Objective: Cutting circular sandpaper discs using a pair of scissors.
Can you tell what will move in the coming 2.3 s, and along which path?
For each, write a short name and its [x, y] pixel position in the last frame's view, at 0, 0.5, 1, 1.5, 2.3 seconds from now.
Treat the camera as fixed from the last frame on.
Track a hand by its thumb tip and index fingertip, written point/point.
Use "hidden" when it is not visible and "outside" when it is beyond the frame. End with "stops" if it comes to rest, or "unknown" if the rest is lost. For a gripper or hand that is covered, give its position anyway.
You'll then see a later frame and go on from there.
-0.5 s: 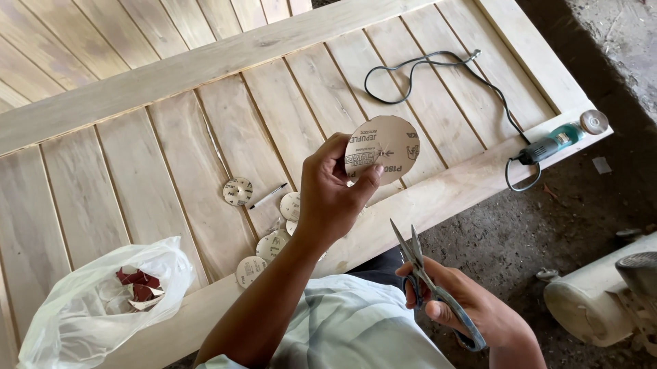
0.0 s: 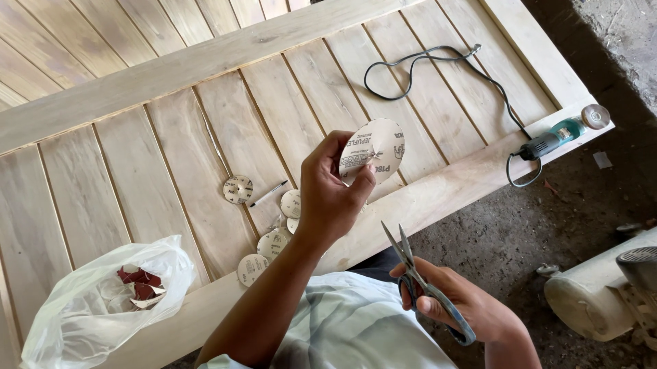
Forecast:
metal scissors with dark handles: [419, 280] [412, 284] [413, 292] [398, 281] [378, 249]
round sandpaper disc with printed back: [373, 152] [369, 150] [348, 188] stops
round sandpaper disc with printed back: [293, 204] [293, 204] [293, 204] [293, 204] [310, 192]
left hand: [372, 165]/[370, 146] [370, 156]/[363, 142] [340, 217]/[327, 195] [289, 222]/[274, 211] [311, 205]/[311, 196]
right hand: [426, 300]/[394, 282] [411, 304]/[390, 285] [408, 311]/[391, 290] [388, 295]/[380, 281] [385, 267]/[386, 246]

